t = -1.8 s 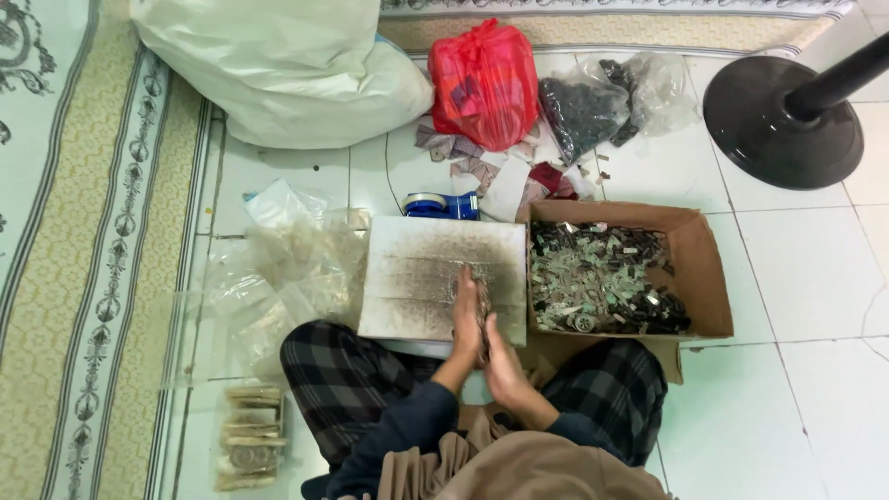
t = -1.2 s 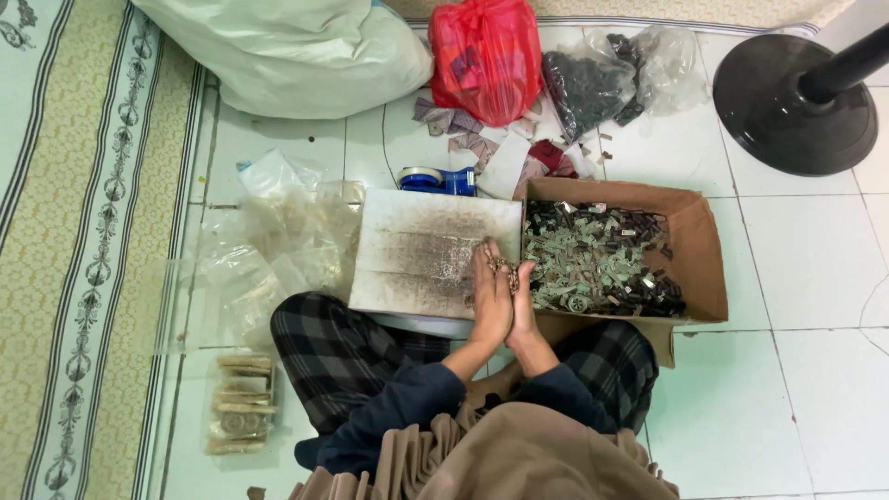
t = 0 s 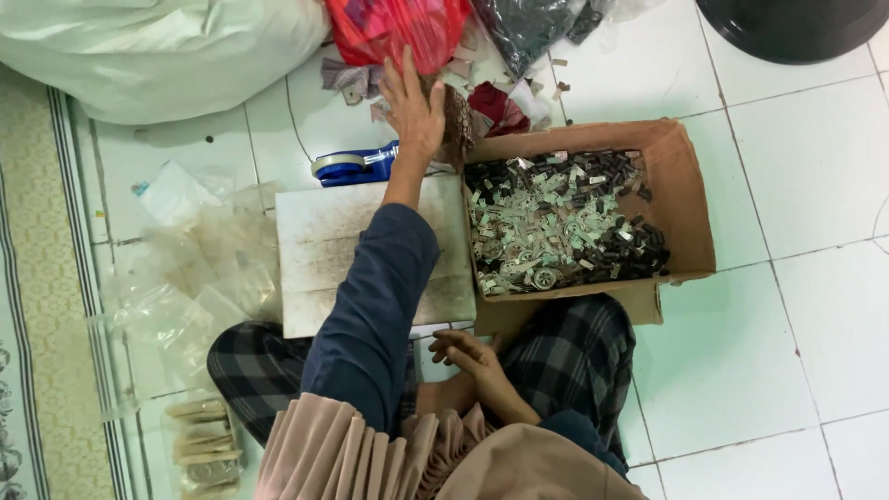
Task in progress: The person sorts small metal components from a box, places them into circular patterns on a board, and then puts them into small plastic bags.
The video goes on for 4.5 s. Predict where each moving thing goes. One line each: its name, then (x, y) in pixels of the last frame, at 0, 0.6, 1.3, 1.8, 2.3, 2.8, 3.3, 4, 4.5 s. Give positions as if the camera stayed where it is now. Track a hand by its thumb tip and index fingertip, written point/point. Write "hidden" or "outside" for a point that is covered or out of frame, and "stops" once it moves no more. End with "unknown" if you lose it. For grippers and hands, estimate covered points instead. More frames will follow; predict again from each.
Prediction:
brown patterned cloth: (456, 128) (434, 125) stops
round bronze-toned metal disc: hidden hidden hidden (488, 241) (367, 211) stops
round silver metal disc: hidden hidden hidden (514, 238) (389, 208) stops
left hand: (436, 79)/(406, 50) (503, 247)/(508, 239) (503, 249)/(518, 232) (483, 245)/(494, 224) (357, 216)/(362, 204) (355, 217)/(359, 205) (432, 207)/(439, 193) (520, 271)/(519, 257) (521, 253)/(520, 248)
right hand: (450, 350)/(436, 334) (521, 241)/(514, 232) (519, 245)/(526, 239) (521, 232)/(528, 228) (398, 202)/(401, 193) (399, 202)/(406, 193) (468, 191)/(472, 180) (537, 265)/(537, 252) (529, 250)/(535, 243)

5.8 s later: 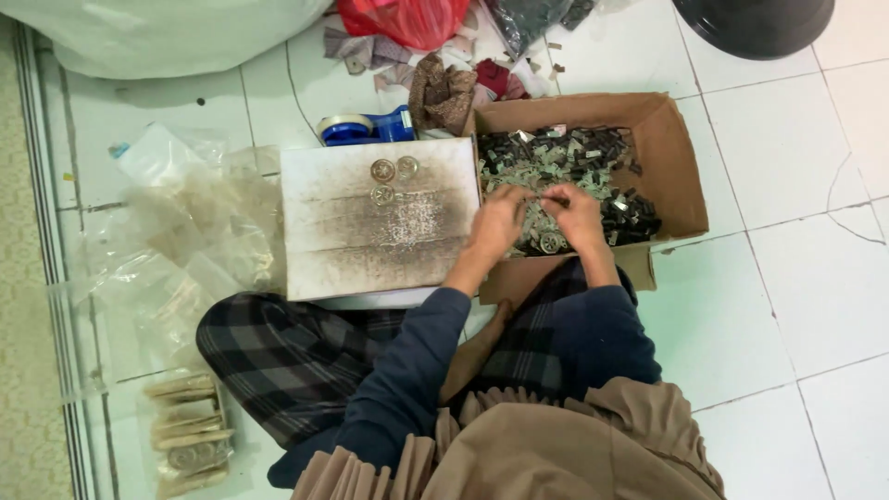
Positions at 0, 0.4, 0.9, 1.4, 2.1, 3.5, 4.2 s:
round silver metal disc: hidden hidden (550, 210) (430, 194) (409, 192) stops
left hand: (522, 202)/(530, 195) (529, 242)/(535, 229) (544, 210)/(544, 207) (419, 198)/(414, 188) (439, 211)/(445, 200) (507, 207)/(509, 208) (509, 200)/(523, 169)
right hand: (537, 200)/(541, 193) (560, 239)/(551, 231) (551, 211)/(555, 207) (431, 191)/(438, 182) (474, 179)/(473, 173) (530, 216)/(523, 199) (526, 221)/(520, 211)

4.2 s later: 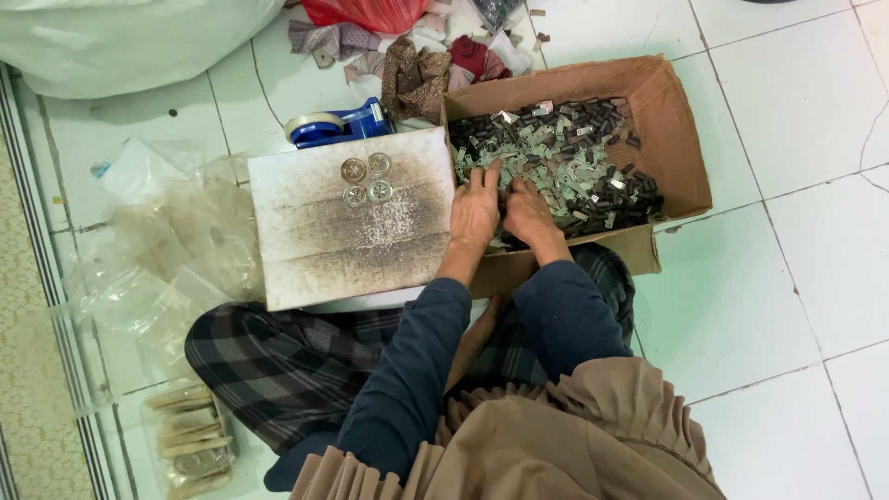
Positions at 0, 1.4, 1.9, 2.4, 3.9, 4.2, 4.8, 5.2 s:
round silver metal disc: hidden (395, 222) (353, 226) stops
left hand: (488, 194)/(498, 161) (389, 236)/(387, 218) (345, 231)/(340, 216) (483, 208)/(487, 207) (371, 240)/(360, 231) (424, 211)/(421, 204) (483, 207)/(485, 213) (483, 205)/(484, 211)
right hand: (508, 214)/(503, 203) (402, 226)/(399, 214) (364, 220)/(368, 211) (503, 202)/(503, 192) (375, 224)/(380, 208) (438, 193)/(440, 185) (511, 208)/(505, 198) (512, 209)/(504, 198)

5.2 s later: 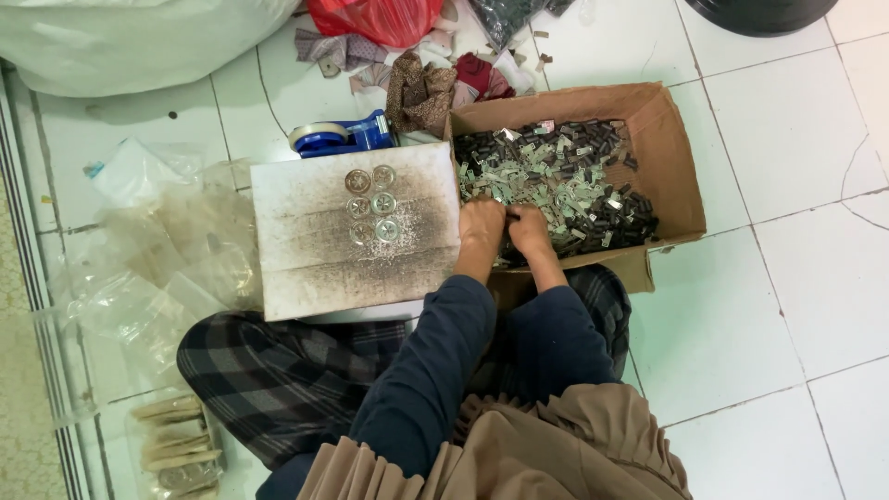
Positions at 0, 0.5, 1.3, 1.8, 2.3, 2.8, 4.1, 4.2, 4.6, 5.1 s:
round silver metal disc: hidden hidden hidden (508, 184) (407, 237) (390, 246) stops
left hand: (488, 213)/(488, 219) (488, 213)/(484, 212) (490, 216)/(491, 220) (500, 195)/(506, 185) (393, 245)/(388, 238) (376, 261)/(368, 245) (498, 231)/(500, 229) (500, 226)/(502, 222) (510, 215)/(509, 198) (508, 213)/(511, 194)
right hand: (516, 218)/(508, 207) (514, 220)/(510, 197) (515, 208)/(508, 195) (511, 193)/(514, 177) (411, 240)/(416, 234) (392, 249)/(404, 242) (519, 227)/(518, 220) (517, 222)/(518, 215) (521, 203)/(523, 199) (534, 195)/(535, 192)

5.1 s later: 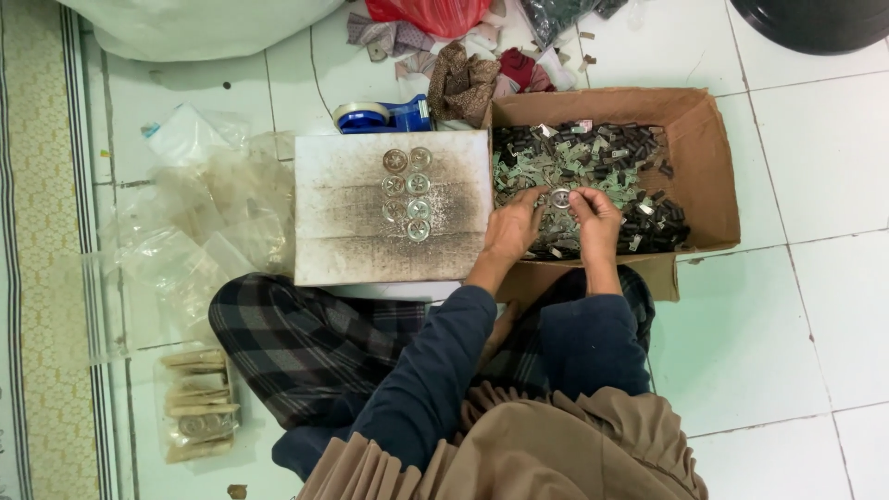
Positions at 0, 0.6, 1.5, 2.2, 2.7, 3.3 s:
round silver metal disc: (560, 199) (397, 241) (390, 236) stops
round silver metal disc: hidden hidden hidden hidden (544, 204) (407, 255)
left hand: (543, 210)/(548, 191) (383, 246)/(377, 247) (529, 219)/(531, 217) (524, 225)/(523, 226) (526, 221)/(540, 203) (393, 284)/(397, 267)
right hand: (571, 194)/(572, 191) (394, 237)/(397, 230) (552, 208)/(554, 193) (545, 219)/(540, 203) (548, 201)/(553, 196) (413, 255)/(418, 244)

